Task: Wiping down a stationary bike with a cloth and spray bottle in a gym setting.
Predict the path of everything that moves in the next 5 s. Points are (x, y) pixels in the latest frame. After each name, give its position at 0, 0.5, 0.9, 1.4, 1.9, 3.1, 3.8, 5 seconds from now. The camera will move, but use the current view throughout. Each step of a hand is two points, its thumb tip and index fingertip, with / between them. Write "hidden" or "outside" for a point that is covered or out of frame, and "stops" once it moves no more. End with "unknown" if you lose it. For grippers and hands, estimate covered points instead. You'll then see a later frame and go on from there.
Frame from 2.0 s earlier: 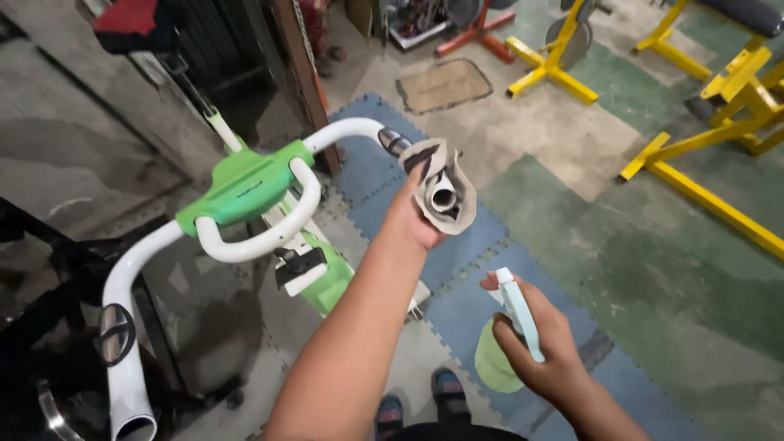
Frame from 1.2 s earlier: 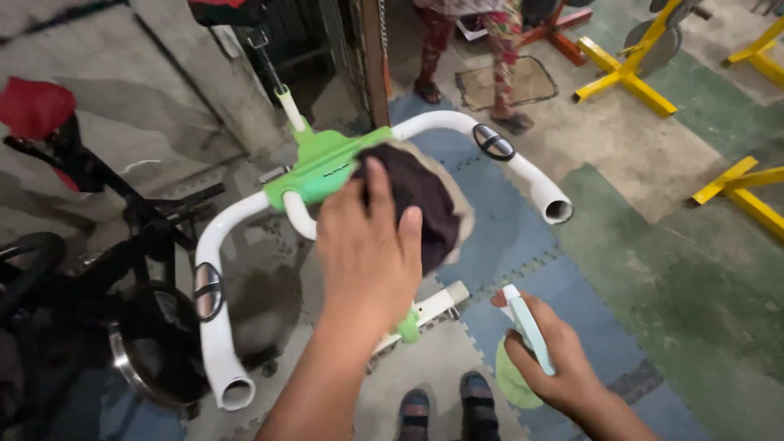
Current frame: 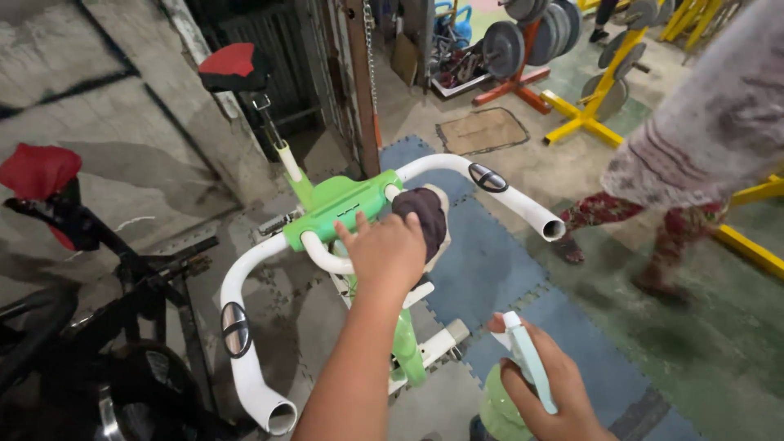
dark purple and beige cloth: (420, 222) (409, 222) (553, 201) (477, 223) (457, 206) (509, 214) (437, 204) (440, 161)
green spray bottle with pale blue trigger head: (514, 382) (571, 371) (660, 349) (759, 324) (783, 338) (617, 224) (586, 190) (495, 191)
left hand: (412, 219)/(395, 235) (395, 216)/(380, 205) (543, 208)/(520, 178) (507, 234)/(496, 230) (460, 216)/(465, 181) (519, 211)/(503, 233) (448, 200)/(431, 221) (462, 176)/(455, 184)
right hand: (507, 373)/(499, 326) (568, 363)/(559, 311) (659, 341)/(666, 281) (748, 317)/(749, 258) (773, 333)/(752, 289) (613, 226)/(593, 200) (581, 193)/(552, 173) (481, 183)/(476, 202)

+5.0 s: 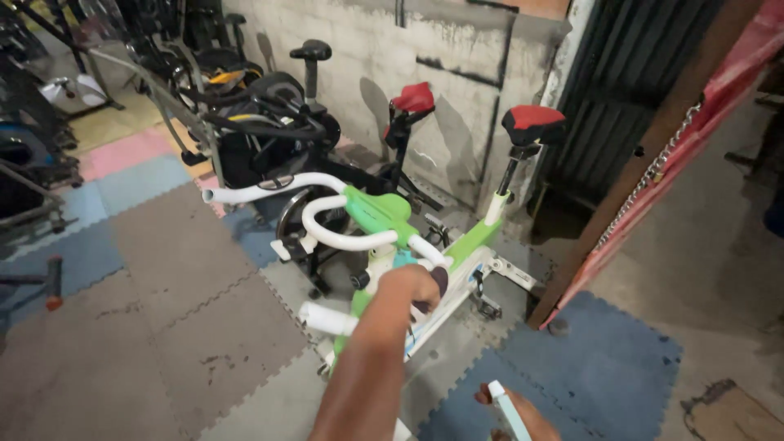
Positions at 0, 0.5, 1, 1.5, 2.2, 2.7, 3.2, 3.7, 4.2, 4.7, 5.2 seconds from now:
dark purple and beige cloth: (436, 282) (410, 279) (427, 246) (427, 231) (392, 233) (398, 255) (414, 288) (348, 303) (318, 328) (308, 276) (364, 278)
green spray bottle with pale blue trigger head: (507, 414) (485, 332) (490, 307) (514, 261) (511, 260) (480, 295) (485, 287) (431, 294) (435, 316) (443, 300) (452, 301)
left hand: (428, 310)/(424, 310) (431, 279)/(429, 259) (426, 261)/(423, 261) (442, 244)/(422, 248) (411, 227)/(392, 211) (400, 281)/(394, 263) (381, 295)/(391, 274) (310, 324)/(314, 304) (310, 314)/(285, 318) (322, 272)/(307, 275) (351, 278)/(350, 290)
right hand: (503, 385)/(484, 391) (483, 323)/(490, 286) (485, 305)/(482, 274) (511, 267)/(488, 246) (512, 269)/(492, 248) (468, 286)/(466, 291) (489, 299)/(469, 281) (436, 306)/(412, 295) (434, 329)/(411, 316) (446, 316)/(423, 294) (454, 313)/(430, 290)

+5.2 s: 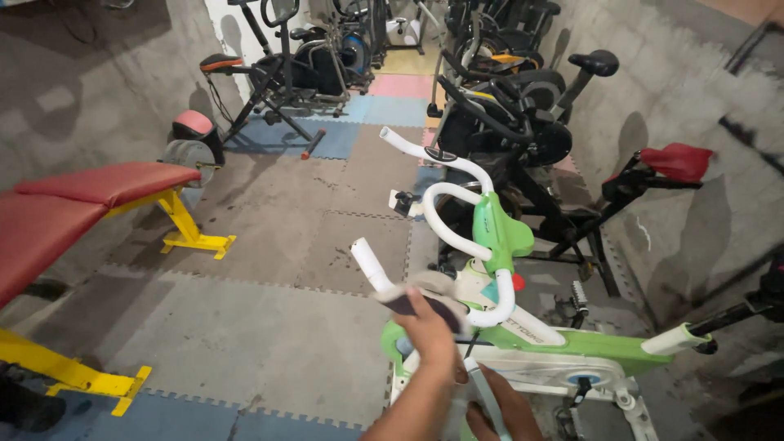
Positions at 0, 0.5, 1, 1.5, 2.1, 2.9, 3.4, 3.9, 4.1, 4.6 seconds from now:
dark purple and beige cloth: (426, 304) (419, 345) (470, 321) (504, 306) (480, 347) (499, 253) (524, 265) (504, 249) (511, 247) (516, 250)
green spray bottle with pale blue trigger head: (484, 402) (524, 408) (548, 405) (610, 400) (640, 412) (626, 361) (604, 355) (577, 387) (597, 392) (612, 362)
left hand: (411, 294)/(412, 304) (411, 325)/(405, 322) (501, 350)/(493, 298) (534, 324)/(529, 288) (518, 358)/(512, 324) (491, 229)/(475, 227) (519, 265)/(498, 242) (506, 249)/(476, 240) (521, 249)/(484, 238) (530, 258)/(510, 223)
right hand: (476, 415)/(471, 370) (516, 404)/(512, 367) (541, 408)/(537, 368) (609, 408)/(595, 368) (632, 419)/(620, 380) (610, 368)/(596, 330) (584, 374)/(588, 333) (583, 385)/(578, 360) (587, 383)/(579, 362) (602, 363)/(592, 334)

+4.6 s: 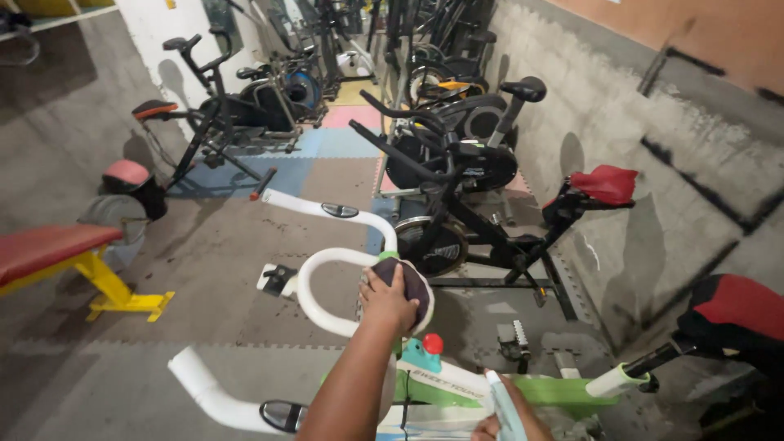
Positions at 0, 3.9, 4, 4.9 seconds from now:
dark purple and beige cloth: (402, 293) (197, 318) (244, 353) (360, 405)
green spray bottle with pale blue trigger head: (506, 410) hidden (454, 396) (481, 440)
left hand: (415, 302)/(397, 265) (197, 314)/(221, 300) (219, 352)/(248, 327) (346, 403)/(353, 400)

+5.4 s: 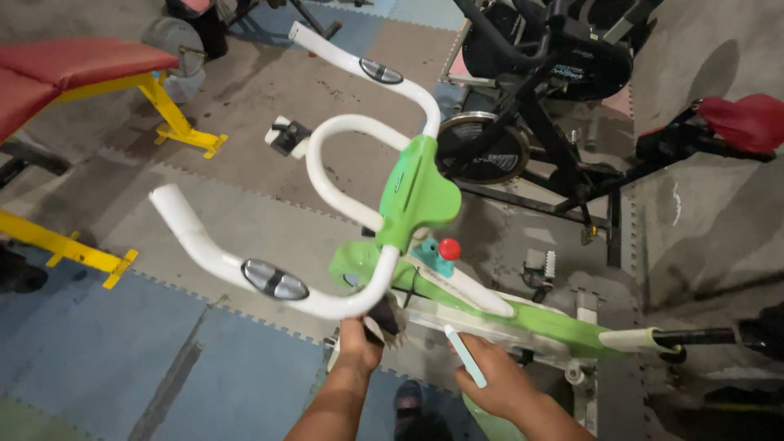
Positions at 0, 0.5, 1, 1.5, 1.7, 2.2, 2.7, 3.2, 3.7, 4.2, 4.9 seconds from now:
dark purple and beige cloth: (383, 318) (362, 321) (382, 292) (403, 263) (394, 273) (400, 277) (392, 271) (409, 266) (407, 237) (401, 186) (401, 196)
green spray bottle with pale blue trigger head: (475, 377) (445, 352) (463, 349) (472, 345) (473, 341) (487, 360) (487, 363) (495, 345) (494, 299) (480, 293) (512, 321)
left hand: (366, 314)/(375, 305) (358, 313)/(364, 310) (362, 279)/(371, 274) (369, 273)/(374, 266) (378, 266)/(381, 260) (403, 272)/(417, 266) (389, 269)/(386, 265) (414, 264)/(409, 250) (440, 282)/(430, 224) (430, 211)/(418, 179) (428, 226)/(423, 185)
right hand: (463, 374)/(452, 343) (436, 351)/(429, 317) (457, 358)/(453, 323) (464, 350)/(457, 312) (467, 348)/(457, 310) (483, 369)/(472, 336) (482, 372)/(472, 341) (491, 356)/(481, 336) (487, 311)/(477, 279) (472, 302)/(458, 271) (500, 324)/(488, 287)

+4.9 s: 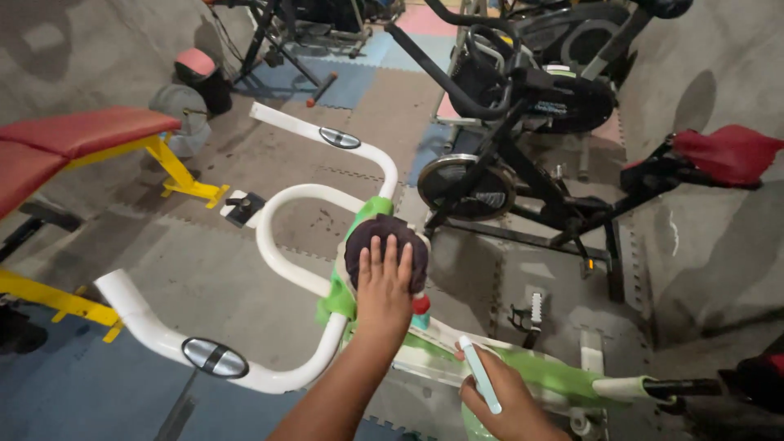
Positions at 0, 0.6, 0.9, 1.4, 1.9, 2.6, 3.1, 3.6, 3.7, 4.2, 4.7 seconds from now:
dark purple and beige cloth: (385, 254) (436, 329) (443, 352) (508, 368) (505, 375) (566, 398) (508, 361) (536, 406) (516, 407) (460, 430) (345, 431)
green spray bottle with pale blue trigger head: (480, 387) outside outside outside outside outside outside outside outside outside outside
left hand: (409, 284)/(405, 245) (435, 366)/(456, 337) (445, 377)/(456, 348) (512, 396)/(527, 372) (517, 405)/(519, 380) (561, 437)/(587, 405) (536, 372)/(515, 359) (519, 424)/(544, 419) (486, 407)/(516, 413) (440, 410)/(456, 418) (330, 439)/(337, 439)
right hand: (468, 389)/(459, 350) outside/(505, 421) outside/(508, 434) outside/(532, 438) outside outside outside outside outside outside outside

